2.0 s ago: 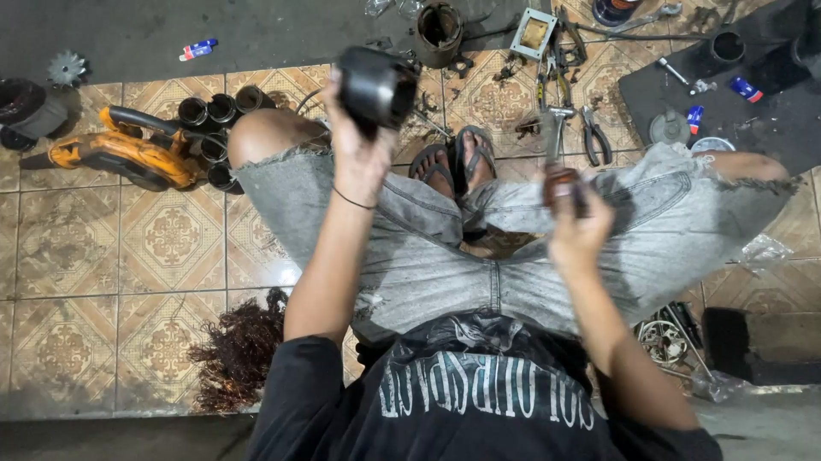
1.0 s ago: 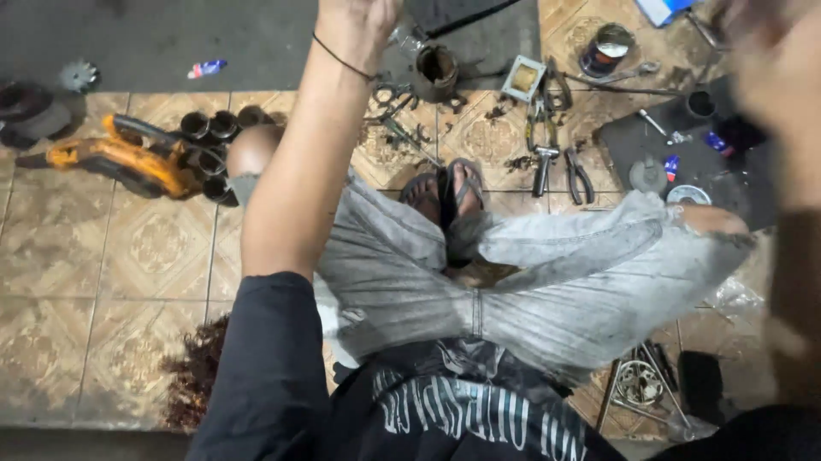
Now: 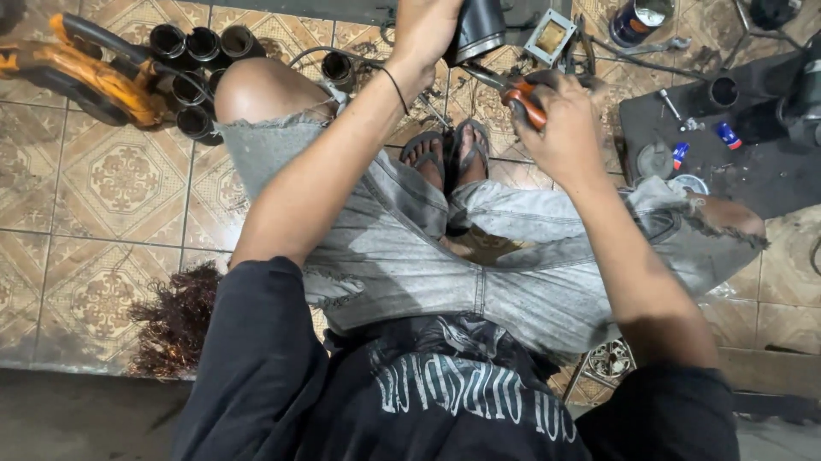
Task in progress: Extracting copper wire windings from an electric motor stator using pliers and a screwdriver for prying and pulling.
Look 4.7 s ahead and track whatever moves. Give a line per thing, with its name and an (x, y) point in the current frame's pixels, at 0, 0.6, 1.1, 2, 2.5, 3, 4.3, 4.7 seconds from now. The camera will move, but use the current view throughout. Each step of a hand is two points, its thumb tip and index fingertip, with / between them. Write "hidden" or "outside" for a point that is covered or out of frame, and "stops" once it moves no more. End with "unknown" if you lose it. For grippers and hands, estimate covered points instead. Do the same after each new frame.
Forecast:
black cylindrical motor stator: (476, 26) (467, 30) (470, 27) (476, 29) (466, 16) (479, 15) (499, 49) (496, 43)
orange-handled long-nose pliers: (511, 91) (505, 95) (539, 105) (528, 112) (497, 136) (530, 116) (555, 108) (525, 91)
left hand: outside/(446, 0) outside/(459, 5) outside outside outside outside (527, 70)/(512, 43) (520, 61)/(508, 44)
right hand: (518, 116)/(529, 101) (514, 124)/(528, 100) (556, 121)/(553, 112) (535, 121)/(538, 135) (494, 148)/(503, 155) (535, 129)/(535, 154) (578, 89)/(561, 135) (556, 49)/(548, 105)

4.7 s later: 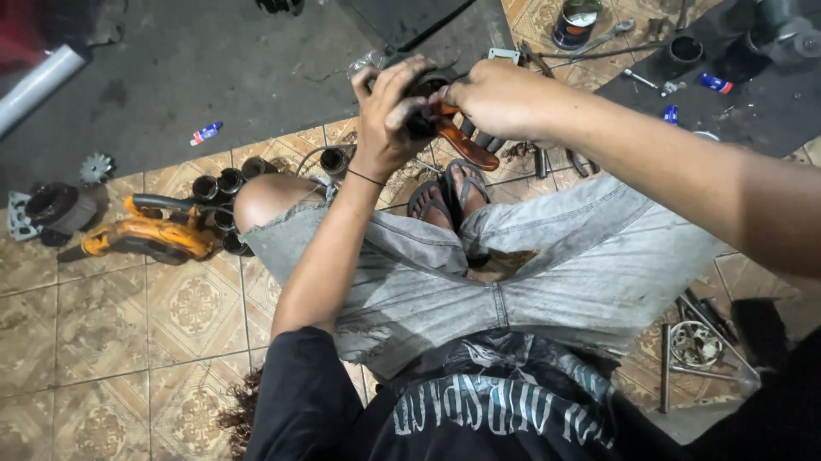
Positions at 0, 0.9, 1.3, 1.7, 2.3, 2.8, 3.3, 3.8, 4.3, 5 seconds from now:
black cylindrical motor stator: (425, 100) (407, 85) (422, 91) (431, 84) (432, 83) (437, 91) (464, 123) (457, 127) (467, 163) (469, 158)
orange-handled long-nose pliers: (449, 124) (484, 136) (499, 152) (467, 148) (454, 148) (464, 129) (517, 157) (583, 186) (549, 161) (496, 178)
left hand: (452, 105)/(428, 97) (442, 98)/(399, 58) (442, 110)/(421, 55) (431, 81)/(426, 50) (419, 85)/(426, 59) (429, 85)/(439, 68) (453, 166)/(468, 76) (455, 172)/(452, 63) (452, 212)/(470, 91) (449, 213)/(477, 96)
right hand: (456, 88)/(473, 128) (510, 143)/(500, 160) (525, 149)/(508, 160) (488, 154)/(476, 163) (473, 155)/(452, 159) (501, 145)/(489, 146) (538, 161)/(524, 174) (617, 192)/(595, 192) (583, 158)/(614, 180) (519, 195)/(540, 202)

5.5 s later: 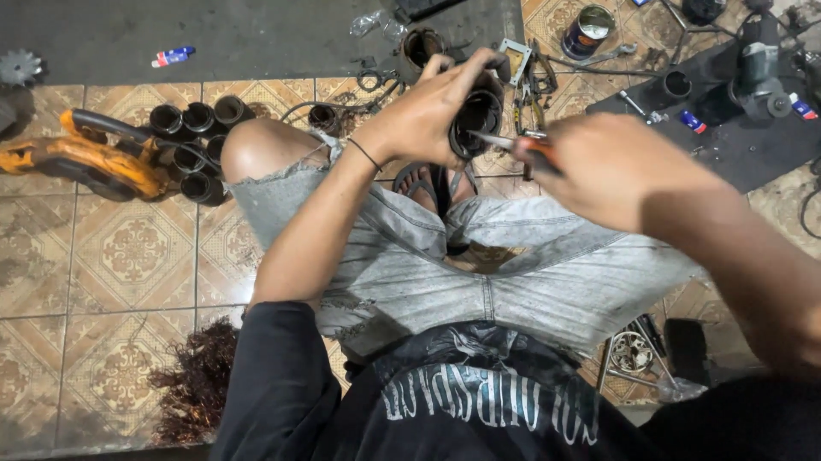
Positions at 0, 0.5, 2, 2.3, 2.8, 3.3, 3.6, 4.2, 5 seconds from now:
black cylindrical motor stator: (476, 118) (482, 117) (474, 138) (493, 150) (503, 152) (502, 159) (502, 163) (456, 71) (442, 71)
orange-handled long-nose pliers: (523, 149) (554, 145) (554, 170) hidden hidden hidden hidden (491, 153) (468, 143)
left hand: (459, 166)/(495, 50) (456, 170)/(501, 47) (485, 194)/(477, 38) (493, 208)/(489, 45) (495, 213)/(500, 47) (490, 223)/(506, 50) (492, 225)/(509, 52) (450, 64)/(426, 5) (406, 38)/(428, 44)
right hand: (534, 162)/(571, 177) (566, 153)/(620, 178) (560, 160)/(544, 161) (563, 159)/(547, 157) (561, 199)/(547, 190) (573, 178)/(558, 164) (557, 169)/(544, 150) (514, 155)/(496, 149) (485, 145)/(471, 148)

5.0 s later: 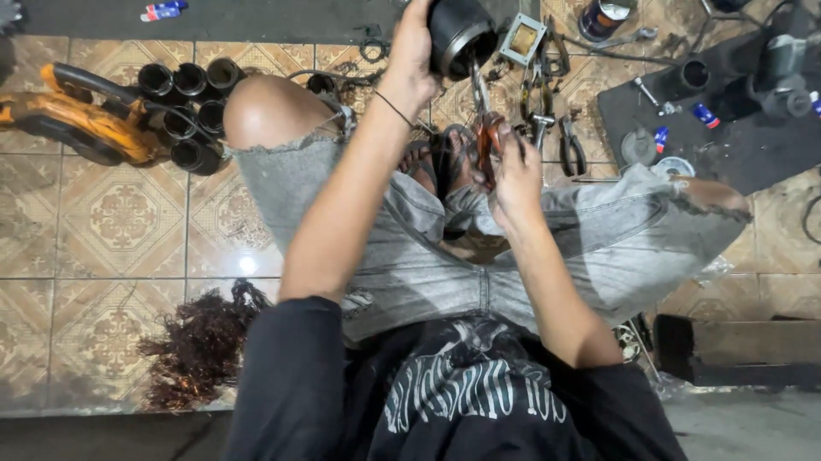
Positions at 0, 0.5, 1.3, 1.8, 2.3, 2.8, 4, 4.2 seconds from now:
black cylindrical motor stator: (462, 35) (409, 24) (422, 27) (439, 8) (413, 9) (409, 3) (472, 57) (475, 70)
orange-handled long-nose pliers: (486, 122) (443, 88) (496, 159) (475, 116) (482, 116) (477, 105) (517, 117) (509, 115)
left hand: outside/(448, 1) (374, 2)/outside outside outside outside (409, 5)/outside (489, 77)/(496, 45) (496, 88)/(503, 62)
right hand: (505, 125)/(489, 127) (457, 87)/(447, 102) (503, 162)/(505, 174) (483, 123)/(478, 120) (493, 136)/(491, 132) (479, 117)/(481, 134) (554, 100)/(522, 138) (548, 97)/(516, 126)

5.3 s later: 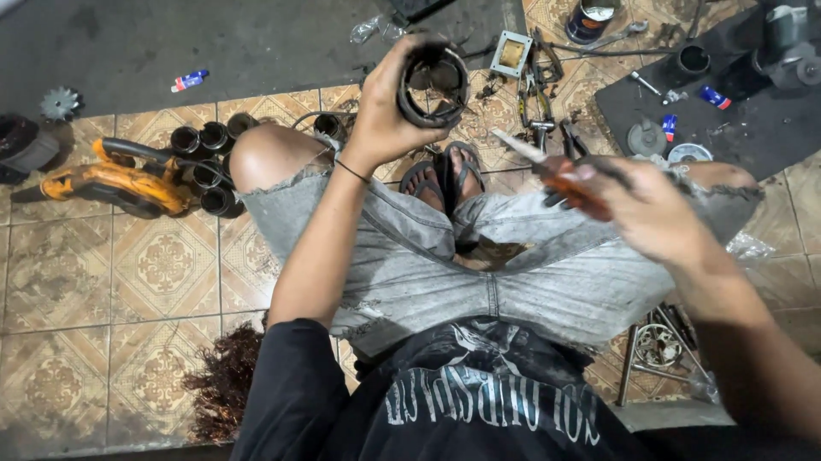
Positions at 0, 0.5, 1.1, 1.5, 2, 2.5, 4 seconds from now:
black cylindrical motor stator: (432, 85) (402, 73) (400, 77) (335, 64) (370, 68) (391, 69) (391, 69)
orange-handled long-nose pliers: (552, 169) (509, 142) (497, 153) (517, 185) (487, 145) (427, 121) (472, 171)
left hand: (456, 119)/(438, 39) (404, 72)/(390, 45) (388, 55)/(410, 53) (291, 37)/(328, 33) (346, 43)/(371, 36) (398, 57)/(385, 45) (389, 62)/(382, 33)
right hand: (584, 171)/(558, 174) (532, 149)/(518, 144) (509, 170)/(503, 165) (526, 202)/(512, 192) (517, 141)/(495, 146) (458, 113)/(443, 127) (488, 172)/(475, 169)

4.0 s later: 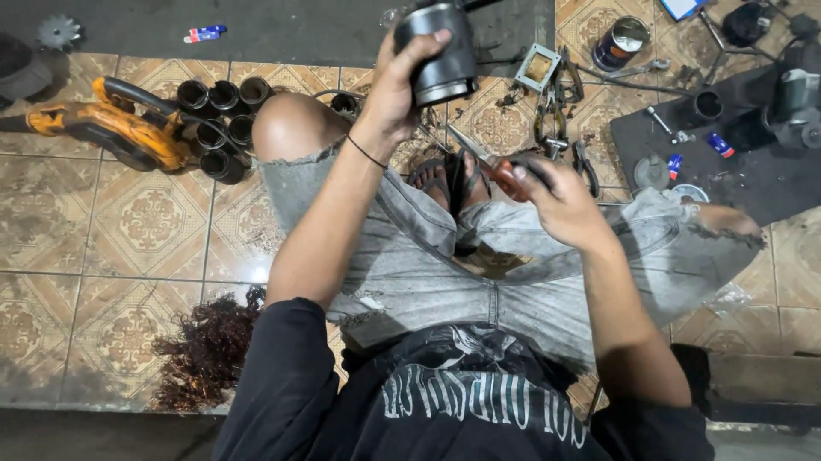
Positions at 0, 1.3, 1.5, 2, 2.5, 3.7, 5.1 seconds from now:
black cylindrical motor stator: (437, 54) (446, 71) (442, 77) (493, 96) (501, 104) (498, 84) (488, 86)
orange-handled long-nose pliers: (500, 172) (489, 132) (514, 165) (550, 160) (530, 129) (578, 221) (574, 170)
left hand: (441, 46)/(432, 15) (475, 96)/outside (485, 126)/(419, 7) (517, 99)/(513, 69) (516, 112)/(536, 94) (505, 108)/(513, 42) (512, 100)/(505, 40)
right hand: (517, 175)/(503, 171) (518, 129)/(495, 137) (544, 170)/(517, 162) (596, 158)/(551, 176) (576, 119)/(552, 142) (627, 235)/(587, 236) (621, 188)/(578, 171)

